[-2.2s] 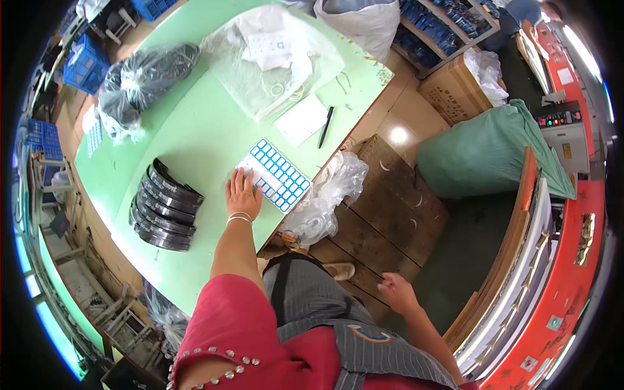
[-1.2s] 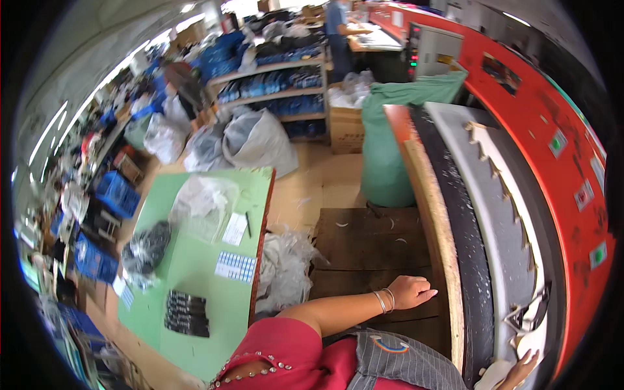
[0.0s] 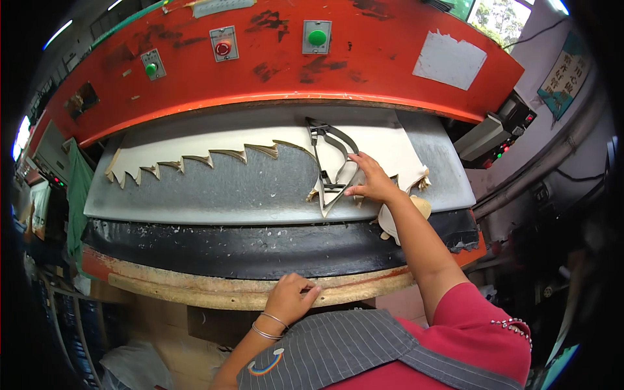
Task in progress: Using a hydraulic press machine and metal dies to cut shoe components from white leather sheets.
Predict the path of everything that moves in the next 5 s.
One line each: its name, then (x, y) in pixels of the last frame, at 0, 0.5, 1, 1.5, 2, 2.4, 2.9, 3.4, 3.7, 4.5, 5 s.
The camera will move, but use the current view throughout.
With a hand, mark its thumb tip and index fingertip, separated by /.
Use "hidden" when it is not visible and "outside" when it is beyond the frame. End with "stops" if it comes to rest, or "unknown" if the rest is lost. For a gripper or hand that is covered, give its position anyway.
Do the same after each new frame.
curved black metal cutting die: (333, 166) (332, 162) (333, 163) (328, 187) (328, 187) (328, 187) (328, 187) (328, 187) (328, 187) (342, 181) (347, 212)
layered white leather sheet: (283, 138) (283, 138) (283, 138) (283, 138) (283, 138) (283, 138) (283, 138) (283, 138) (283, 138) (275, 189) (282, 197)
left hand: (317, 288)/(309, 287) (336, 238)/(327, 223) (340, 244)/(330, 225) (213, 125)/(198, 116) (136, 108)/(110, 99) (164, 167)/(148, 148) (285, 267)/(279, 256) (289, 271)/(281, 265) (301, 309)/(291, 312) (334, 287)/(325, 267) (286, 208)/(286, 192)
right hand: (345, 194)/(350, 156) (343, 202)/(353, 171) (343, 201)/(353, 171) (321, 134)/(332, 103) (310, 89)/(332, 85) (319, 148)/(339, 143) (330, 278)/(339, 251) (335, 281)/(340, 255) (351, 312)/(347, 290) (362, 193)/(365, 186) (347, 270)/(350, 261)

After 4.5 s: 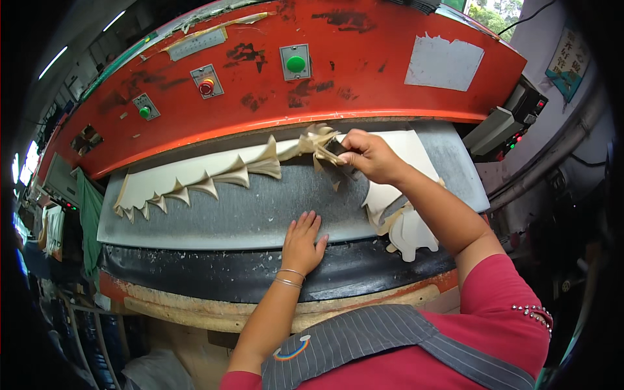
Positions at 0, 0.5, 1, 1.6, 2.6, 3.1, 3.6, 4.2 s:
curved black metal cutting die: (333, 149) (336, 176) (347, 194) (345, 208) (409, 282) (343, 268) (319, 273) (295, 277)
layered white leather sheet: (278, 156) (281, 159) (293, 158) (309, 161) (327, 161) (339, 155) stops
thin curved white leather cutout: hidden hidden hidden hidden (424, 250) (315, 185) (295, 172) (329, 185)
left hand: (323, 236)/(317, 219) (288, 170)/(289, 156) (290, 167)/(292, 156) (313, 171)/(316, 155) (328, 193)/(331, 173) (311, 176)/(319, 174) (288, 155)/(298, 157) (321, 163)/(332, 172)
right hand: (341, 166)/(345, 160) (329, 224)/(331, 218) (350, 247)/(348, 240) (322, 166)/(339, 152) (435, 262)/(454, 242) (330, 249)/(332, 213) (245, 272)/(233, 251) (344, 184)/(337, 191)

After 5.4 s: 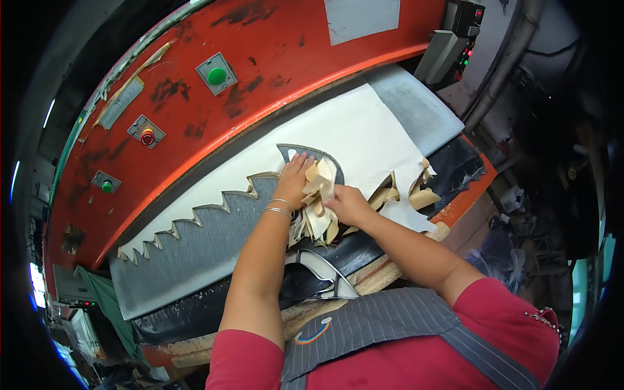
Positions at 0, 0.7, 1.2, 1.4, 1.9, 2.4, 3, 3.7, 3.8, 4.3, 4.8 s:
thin curved white leather cutout: (322, 183) (450, 229) (314, 339) (271, 334) (217, 316) (216, 325) (200, 323) (190, 339) stops
left hand: (313, 180)/(311, 158) (300, 163)/(301, 156) (276, 215)/(296, 195) (261, 259)/(288, 243) (231, 290)/(246, 276) (218, 304)/(231, 292) (219, 307)/(230, 300) (191, 324)/(206, 325) (191, 327)/(205, 329) (189, 331)/(200, 334) (183, 328)/(191, 333)
right hand: (323, 204)/(330, 200) (440, 213)/(433, 205) (364, 264)/(341, 258) (316, 274)/(299, 269) (249, 258)/(237, 254) (235, 270)/(229, 266) (228, 268)/(220, 261) (223, 304)/(227, 301) (224, 308)/(230, 304) (225, 315)/(228, 310) (226, 310)/(231, 311)

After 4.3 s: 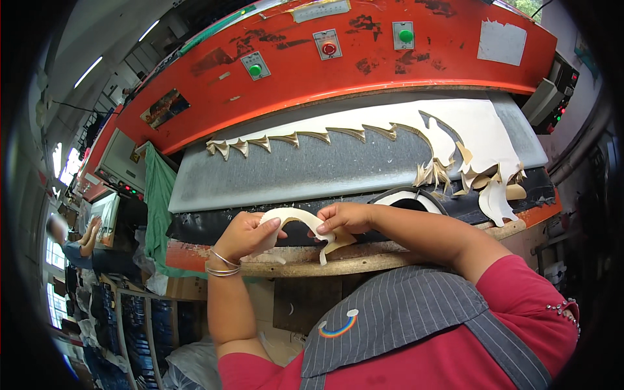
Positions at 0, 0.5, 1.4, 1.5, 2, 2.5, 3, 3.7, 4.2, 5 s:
curved black metal cutting die: (408, 200) (408, 200) (408, 200) (408, 200) (408, 200) (408, 200) (408, 200) (403, 204) (405, 202) (496, 198)
thin curved white leather cutout: (293, 216) (290, 219) (285, 229) (283, 228) (270, 232) (275, 224) (297, 218) (288, 217) stops
left hand: (278, 221)/(281, 235) (260, 223)/(261, 237) (253, 234)/(251, 245) (252, 235)/(251, 246) (238, 232)/(247, 237) (234, 224)/(241, 223) (269, 228)/(269, 214) (345, 244)/(345, 232) (342, 222)/(340, 211) (394, 252)/(408, 221)
right hand: (319, 230)/(321, 230) (324, 225)/(323, 232) (325, 234)/(332, 235) (323, 228)/(330, 232) (316, 242)/(316, 248) (323, 235)/(324, 232) (333, 201)/(334, 188) (406, 220)/(403, 194) (391, 208)/(381, 189) (435, 198)/(432, 196)

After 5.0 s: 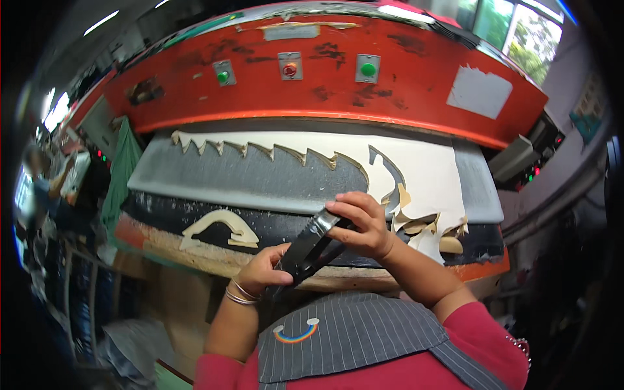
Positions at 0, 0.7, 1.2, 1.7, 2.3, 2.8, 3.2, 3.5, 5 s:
curved black metal cutting die: (312, 249) (304, 254) (278, 257) (291, 266) (290, 263) (294, 224) (355, 258) (358, 278) (357, 275)
left hand: (280, 272)/(310, 249) (212, 255)/(249, 242) (259, 186)/(281, 192) (294, 188)/(321, 194) (296, 188)/(322, 195) (252, 194)/(261, 191) (368, 293)/(348, 220) (372, 308)/(365, 252) (363, 296)/(346, 255)
right hand: (336, 233)/(330, 231) (338, 260)/(344, 239) (324, 302)/(312, 280) (335, 298)/(319, 282) (333, 298)/(318, 280) (343, 220)/(338, 211) (368, 222)/(350, 223) (359, 242)/(350, 232) (349, 260)/(338, 254)

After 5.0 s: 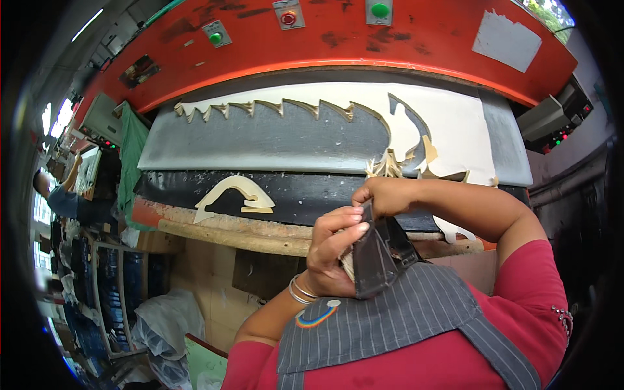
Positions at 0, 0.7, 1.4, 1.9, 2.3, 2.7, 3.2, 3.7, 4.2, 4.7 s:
curved black metal cutting die: (378, 253) (355, 244) (345, 243) (325, 244) (332, 244) (403, 165) (320, 219) (283, 241) (283, 241) hidden
thin curved white leather cutout: (237, 185) (237, 185) (237, 185) (237, 185) (237, 185) (237, 185) (237, 185) (229, 187) (236, 189) (234, 285)
stack of curved white leather cutouts: hidden (332, 226) (329, 238) (285, 255) (341, 255) (171, 258) (182, 311) (182, 295) (195, 337) (274, 322)
left hand: (386, 273)/(366, 227) (337, 256)/(309, 228) (336, 238)/(309, 216) (300, 218)/(296, 201) (332, 241)/(319, 224) (165, 266)/(155, 263) (145, 296)/(145, 280) (173, 290)/(174, 273) (193, 346)/(194, 332) (246, 320)/(253, 315)
right hand: (372, 226)/(360, 219) (366, 234)/(361, 235) (363, 225)/(344, 211) (338, 242)/(345, 210) (356, 235)/(363, 205) (411, 176)/(414, 157) (339, 206)/(353, 187) (244, 185)/(242, 165) (248, 189)/(246, 173) (208, 284)/(195, 277)

